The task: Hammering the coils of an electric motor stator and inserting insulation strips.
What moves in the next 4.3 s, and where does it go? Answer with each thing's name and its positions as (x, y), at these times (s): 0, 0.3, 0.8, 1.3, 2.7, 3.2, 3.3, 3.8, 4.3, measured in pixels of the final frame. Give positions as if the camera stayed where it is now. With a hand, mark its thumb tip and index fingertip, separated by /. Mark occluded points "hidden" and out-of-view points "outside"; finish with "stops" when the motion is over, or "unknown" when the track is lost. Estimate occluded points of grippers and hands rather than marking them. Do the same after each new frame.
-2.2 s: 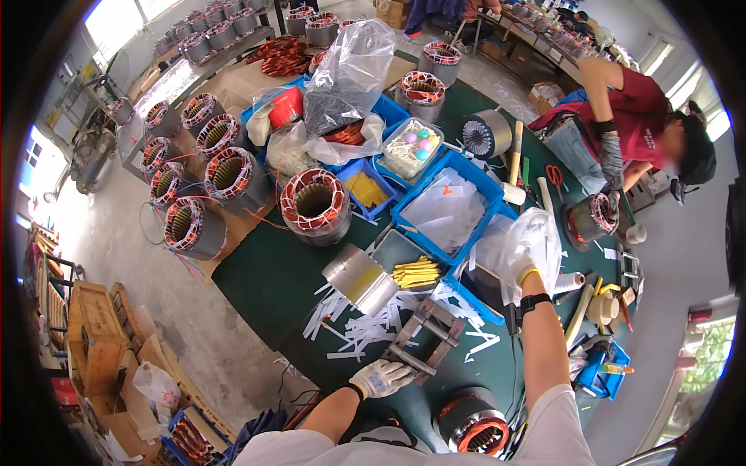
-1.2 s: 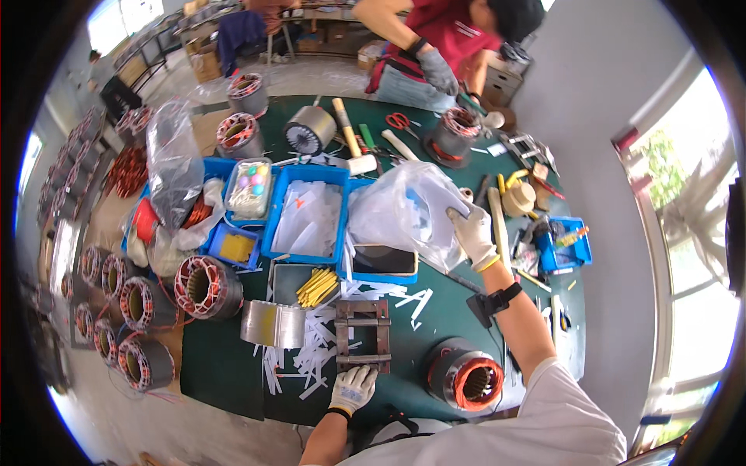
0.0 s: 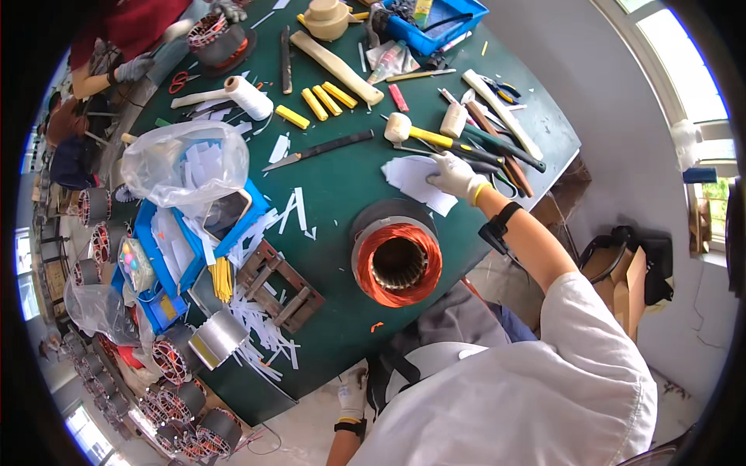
stack of white insulation sheets: (417, 182) (434, 190) stops
left hand: (367, 378)/(363, 370) (371, 392)/(375, 389) (357, 397)/(358, 394) (357, 401)/(356, 398) (393, 378)/(391, 367) (425, 268)/(404, 271) (425, 267)/(404, 271) (278, 350)/(256, 367) (278, 323)/(259, 325)
right hand: (429, 181)/(432, 160) (437, 186)/(447, 157) (564, 408)/(566, 401) (494, 345)/(489, 343) (534, 254)/(532, 245) (439, 190)/(426, 171) (437, 183)/(426, 166) (459, 195)/(454, 177) (459, 197)/(455, 182)

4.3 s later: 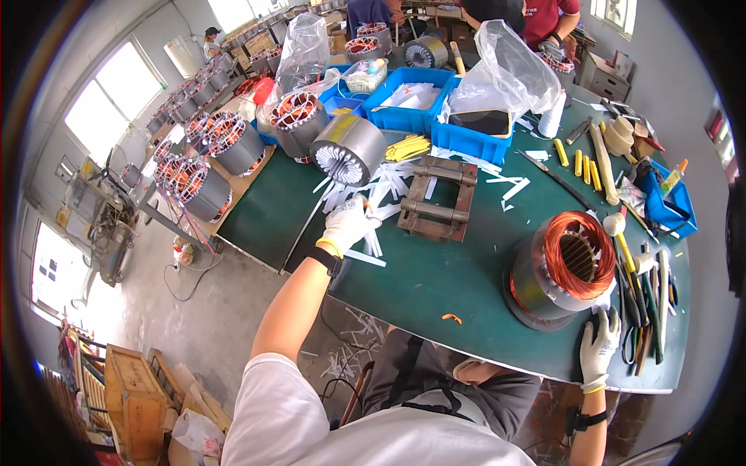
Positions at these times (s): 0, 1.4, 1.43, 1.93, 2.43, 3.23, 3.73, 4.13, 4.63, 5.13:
bunch of white insulation strips: (368, 227) (516, 345) (517, 344) (502, 360) (498, 373) (515, 368) (526, 378) (484, 370) (529, 363) (527, 352)
single white insulation strip: hidden (329, 224) (329, 224) (329, 224) (329, 224) (329, 224) (304, 262) (505, 333) hidden hidden
small orange scrap: (451, 317) (451, 317) (451, 317) (453, 317) (419, 306) (368, 288) stops
left hand: (379, 224)/(364, 207) (513, 366)/(504, 375) (512, 368)/(502, 378) (448, 328)/(450, 315) (334, 334)/(332, 311) (335, 272)/(343, 254) (300, 300)/(308, 280) (449, 341)/(457, 332) (521, 376)/(529, 381) (533, 381)/(519, 390)
right hand: (594, 327)/(604, 310) (525, 355)/(538, 310) (524, 358)/(530, 317) (525, 349)/(527, 323) (518, 365)/(521, 355) (536, 363)/(542, 355) (546, 374)/(553, 366) (518, 365)/(529, 340) (548, 367)/(555, 344) (543, 375)/(541, 364)

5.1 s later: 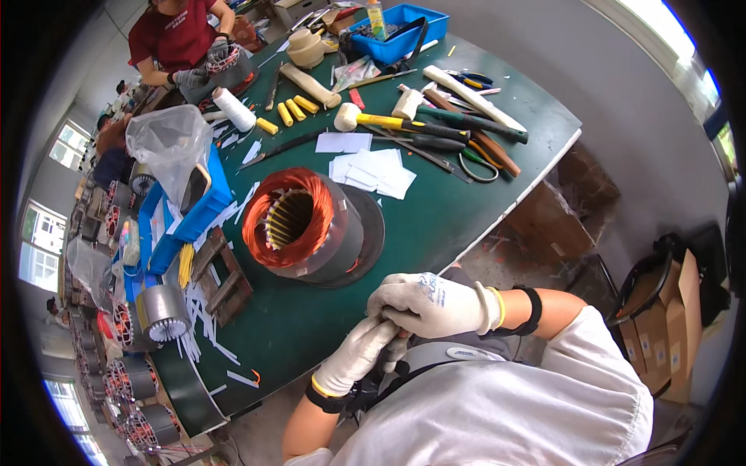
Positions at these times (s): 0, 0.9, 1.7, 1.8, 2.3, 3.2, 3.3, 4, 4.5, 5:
bunch of white insulation strips: (364, 307) (342, 299) (332, 259) (332, 253) (356, 229) (360, 214) (364, 218) (380, 224) (339, 248) (345, 219)
long thin metal rod: (417, 150) (424, 142) (316, 144) (319, 139) (425, 215) (394, 230) (400, 230) (405, 235) (339, 160) (344, 127)
left hand: (394, 321)/(404, 331) (318, 314)/(321, 303) (306, 270)/(306, 270) (307, 266)/(305, 266) (331, 260)/(328, 256) (348, 255)/(337, 245) (353, 258)/(342, 247) (351, 261)/(348, 251) (314, 280)/(305, 263) (344, 244)/(313, 210)
right hand: (389, 313)/(377, 308) (458, 160)/(457, 157) (344, 239)/(346, 232) (342, 232)/(344, 226) (522, 251)/(500, 225) (489, 244)/(461, 228) (483, 236)/(462, 223) (472, 256)/(456, 237) (364, 245)/(367, 235) (365, 189)/(362, 192)

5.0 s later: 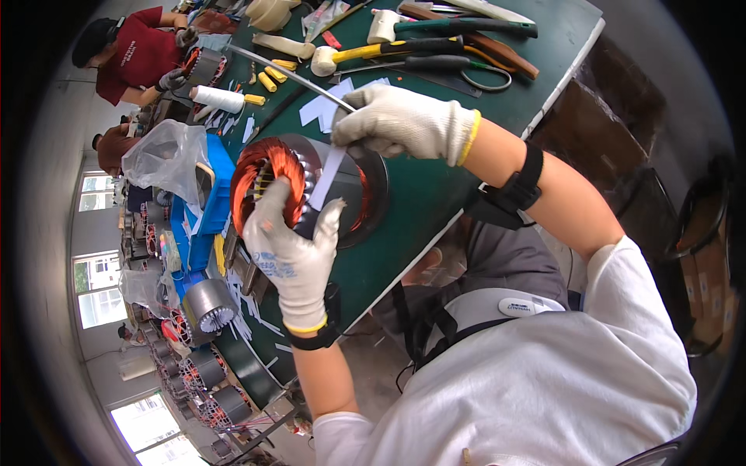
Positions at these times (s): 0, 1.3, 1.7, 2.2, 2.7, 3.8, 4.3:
bunch of white insulation strips: (328, 175) (336, 161) (338, 168) (332, 187) (333, 161) (348, 188) (346, 191)
long thin metal rod: (294, 77) (376, 168) (374, 177) (484, 123) (408, 158) (382, 197) (404, 198)
left hand: (337, 201)/(286, 178) (326, 213)/(321, 202) (328, 218)/(323, 205) (311, 218)/(302, 213) (305, 200)/(301, 193) (333, 229)/(328, 217) (328, 235)/(324, 227)
right hand: (339, 136)/(342, 138) (499, 155)/(454, 142) (466, 170)/(442, 159) (591, 185)/(569, 155) (525, 178)/(501, 153) (509, 195)/(470, 181) (532, 206)/(495, 188)

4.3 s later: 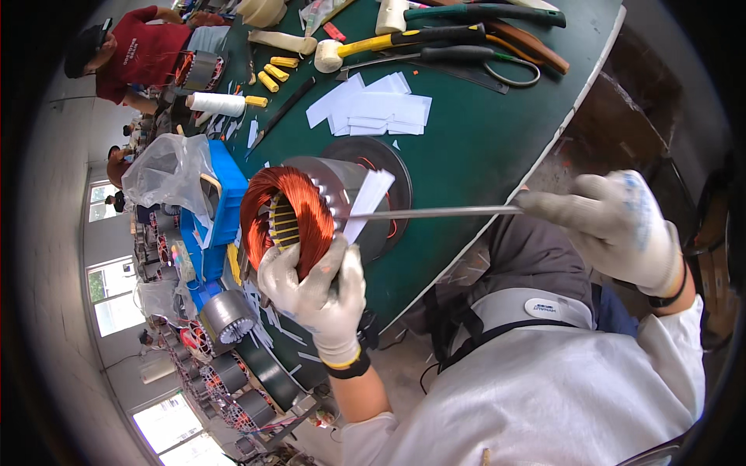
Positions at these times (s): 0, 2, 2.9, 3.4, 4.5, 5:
copper-wound motor stator: (303, 216) (292, 213) (298, 208) (291, 213) (302, 198) (296, 215)
bunch of white insulation strips: (367, 202) (352, 183) (334, 174) (354, 177) (343, 199) (323, 180)
long thin metal rod: (434, 212) (391, 206) (419, 195) (402, 193) (461, 166) (409, 188)
left hand: (349, 251)/(344, 244) (327, 233)/(321, 226) (323, 227)/(314, 220) (345, 228)/(337, 221) (331, 236)/(320, 231) (327, 230)/(316, 223)
right hand: (570, 222)/(534, 204) (493, 211)/(464, 197) (574, 203)/(528, 183) (532, 185)/(495, 174) (616, 226)/(593, 194) (569, 193)/(531, 160)

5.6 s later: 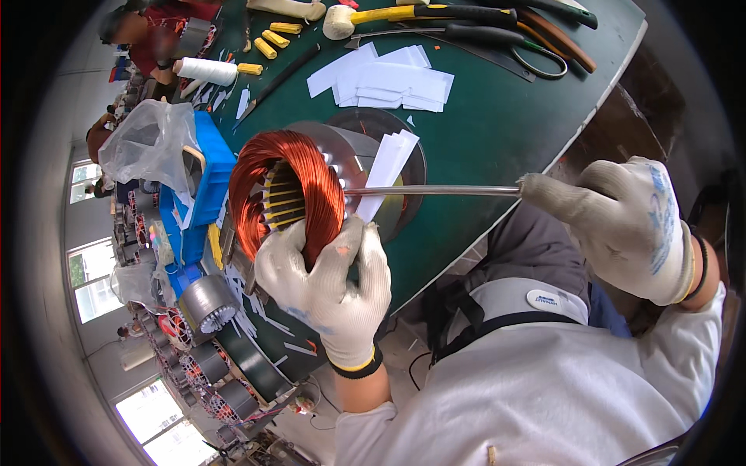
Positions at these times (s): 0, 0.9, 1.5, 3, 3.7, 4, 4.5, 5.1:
copper-wound motor stator: (303, 192) (320, 168) (300, 165) (304, 171) (322, 177) stops
bunch of white insulation strips: (386, 172) (394, 172) (360, 199) (382, 180) (319, 272) (341, 253) (341, 250) (334, 255)
long thin metal rod: (434, 190) (445, 146) (486, 159) (460, 76) (522, 109) (622, 265) (625, 324) (618, 388)
left hand: (358, 232)/(352, 222) (386, 212)/(376, 222) (332, 230)/(318, 233) (354, 229)/(342, 230) (322, 297)/(323, 293) (337, 275)/(334, 272) (337, 272)/(333, 270) (326, 280)/(330, 276)
right hand: (575, 200)/(533, 174) (543, 163)/(525, 147) (600, 208)/(588, 182) (565, 109)/(554, 97) (584, 77)/(567, 63) (641, 255)/(609, 189) unknown

